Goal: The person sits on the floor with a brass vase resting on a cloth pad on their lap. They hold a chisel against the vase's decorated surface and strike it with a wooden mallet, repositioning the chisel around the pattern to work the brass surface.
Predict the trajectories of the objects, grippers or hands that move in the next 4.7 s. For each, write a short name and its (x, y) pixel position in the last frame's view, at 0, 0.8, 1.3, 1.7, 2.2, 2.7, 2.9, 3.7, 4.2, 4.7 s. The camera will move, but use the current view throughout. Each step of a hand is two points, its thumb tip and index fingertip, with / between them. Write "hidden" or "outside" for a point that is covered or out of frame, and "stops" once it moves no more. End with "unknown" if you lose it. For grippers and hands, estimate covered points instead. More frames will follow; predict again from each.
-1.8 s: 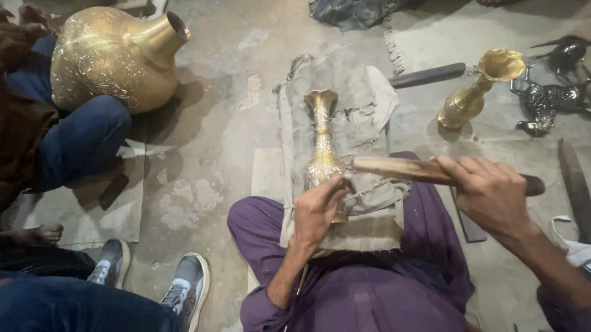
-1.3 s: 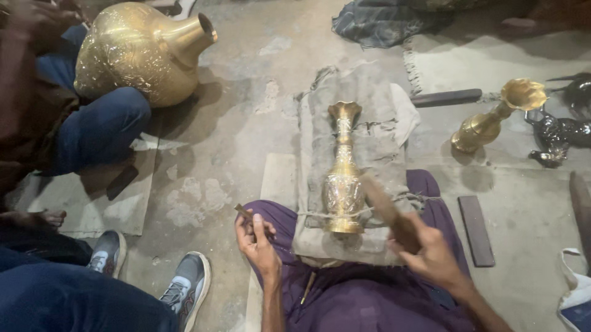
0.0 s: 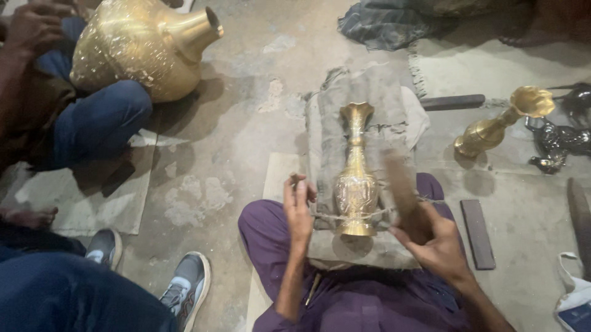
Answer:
wooden mallet stick: (406, 201) (432, 213) (424, 215) (420, 215) (418, 215) (415, 216) (414, 217) (409, 218) (414, 214) (409, 181)
small metal chisel: (296, 184) (298, 195) (304, 196) (304, 197) (309, 196) (315, 195) (315, 195) (317, 194) (319, 180) (329, 164)
left hand: (301, 182)/(305, 176) (301, 196)/(306, 192) (306, 197)/(311, 194) (308, 198)/(312, 195) (314, 199)/(317, 195) (318, 199)/(322, 194) (319, 199)/(323, 194) (322, 197)/(322, 189) (329, 187)/(311, 163) (340, 176)/(319, 151)
right hand: (393, 232)/(401, 214) (384, 237)/(394, 229) (379, 238)/(389, 231) (380, 237)/(388, 230) (380, 238)/(387, 228) (379, 238)/(386, 230) (379, 238)/(386, 230) (376, 239)/(383, 230) (377, 236)/(384, 227) (397, 227)/(400, 207)

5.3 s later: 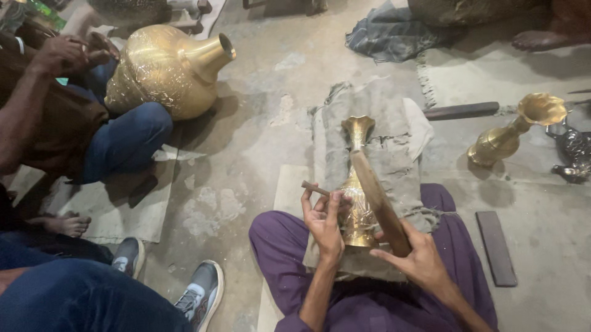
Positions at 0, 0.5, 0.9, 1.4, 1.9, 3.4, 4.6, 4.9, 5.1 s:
wooden mallet stick: (381, 207) (352, 236) (402, 221) (419, 207) (419, 143) (419, 115) (440, 144) (440, 143) (443, 150)
small metal chisel: (319, 191) (317, 196) (310, 202) (338, 176) (345, 168) (342, 168) (347, 167) (348, 166) (356, 166)
left hand: (335, 196)/(316, 183) (331, 199)/(310, 188) (326, 206)/(307, 193) (348, 187)/(329, 164) (357, 180)/(339, 159) (355, 181)/(339, 160) (360, 184)/(351, 157) stops
right hand: (374, 253)/(382, 225) (385, 263)/(379, 234) (395, 254)/(405, 238) (385, 241)/(393, 237) (415, 189)/(426, 158) (432, 122)/(390, 102) (457, 151)/(418, 130) (457, 150)/(419, 135) (458, 158)/(421, 138)

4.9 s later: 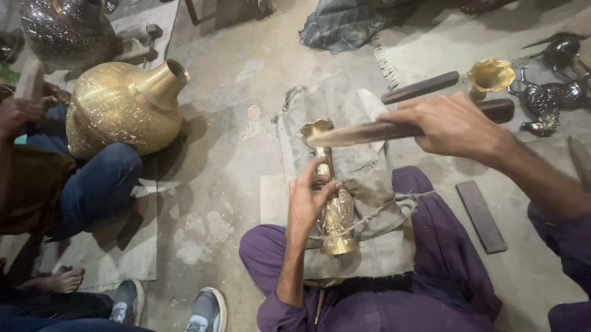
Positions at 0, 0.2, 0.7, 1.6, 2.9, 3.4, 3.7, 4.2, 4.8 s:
wooden mallet stick: (406, 126) (410, 133) (412, 136) (407, 111) (387, 101) (389, 117) (389, 115) (395, 119) (406, 147)
small metal chisel: (322, 167) (329, 165) (331, 166) (329, 166) (335, 168) (335, 171) (335, 171) (340, 172) (343, 173)
left hand: (339, 183)/(326, 157) (339, 182)/(327, 157) (341, 183)/(329, 157) (339, 183)/(326, 157) (344, 184)/(331, 159) (341, 186)/(331, 159) (339, 187)/(331, 159) (341, 188)/(335, 163) (343, 189)/(340, 164)
right hand: (423, 130)/(385, 122) (426, 138)/(387, 125) (426, 142)/(387, 125) (417, 136)/(398, 102) (404, 133)/(391, 92) (421, 143)/(390, 113) (407, 143)/(391, 106) (405, 147)/(394, 112) (434, 162)/(401, 136)

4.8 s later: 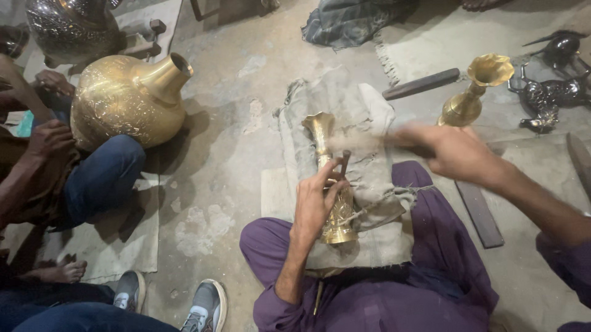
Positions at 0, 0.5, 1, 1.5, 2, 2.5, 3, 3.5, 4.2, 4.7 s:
wooden mallet stick: (406, 142) (414, 139) (413, 118) (416, 127) (418, 135) (427, 146) (432, 111) (407, 138) (418, 135) (406, 117)
small metal chisel: (344, 166) (344, 170) (343, 172) (343, 174) (344, 174) (343, 173) (336, 173) (340, 173) (340, 174) (339, 178)
right hand: (433, 157)/(401, 131) (427, 160)/(398, 128) (412, 151)/(408, 127) (414, 150)/(410, 121) (433, 153)/(416, 124) (439, 154)/(421, 141) (424, 153)/(424, 109) (421, 160)/(406, 123) (422, 158)/(403, 120) (418, 147)/(410, 116)

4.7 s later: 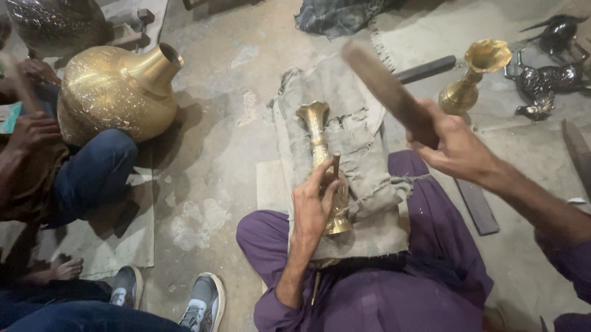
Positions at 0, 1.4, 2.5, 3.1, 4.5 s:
wooden mallet stick: (402, 106) (437, 149) (432, 173) (412, 184) (434, 162)
small metal chisel: (335, 169) (335, 172) (356, 175) (349, 170) (355, 173)
left hand: (335, 183)/(329, 158) (336, 186)/(330, 162) (348, 188)/(358, 163) (346, 185)/(350, 159) (347, 186)/(357, 164)
right hand: (414, 136)/(406, 105) (452, 149)/(425, 135) (429, 188)/(435, 164) (424, 209)/(420, 178) (422, 193)/(426, 179)

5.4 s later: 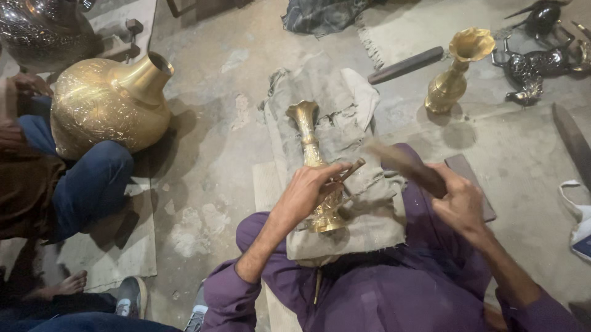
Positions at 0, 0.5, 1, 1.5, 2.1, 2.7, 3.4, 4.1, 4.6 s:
wooden mallet stick: (416, 172) (429, 159) (423, 165) (428, 181) (435, 171) (451, 171) (461, 152) (454, 168) (448, 170)
right hand: (434, 191)/(428, 164) (424, 187)/(428, 175) (424, 193)/(428, 165) (428, 196)/(424, 170) (448, 195)/(442, 166) (431, 190)/(433, 177) (434, 187)/(443, 164) (445, 185)/(447, 167) (451, 188)/(449, 165)

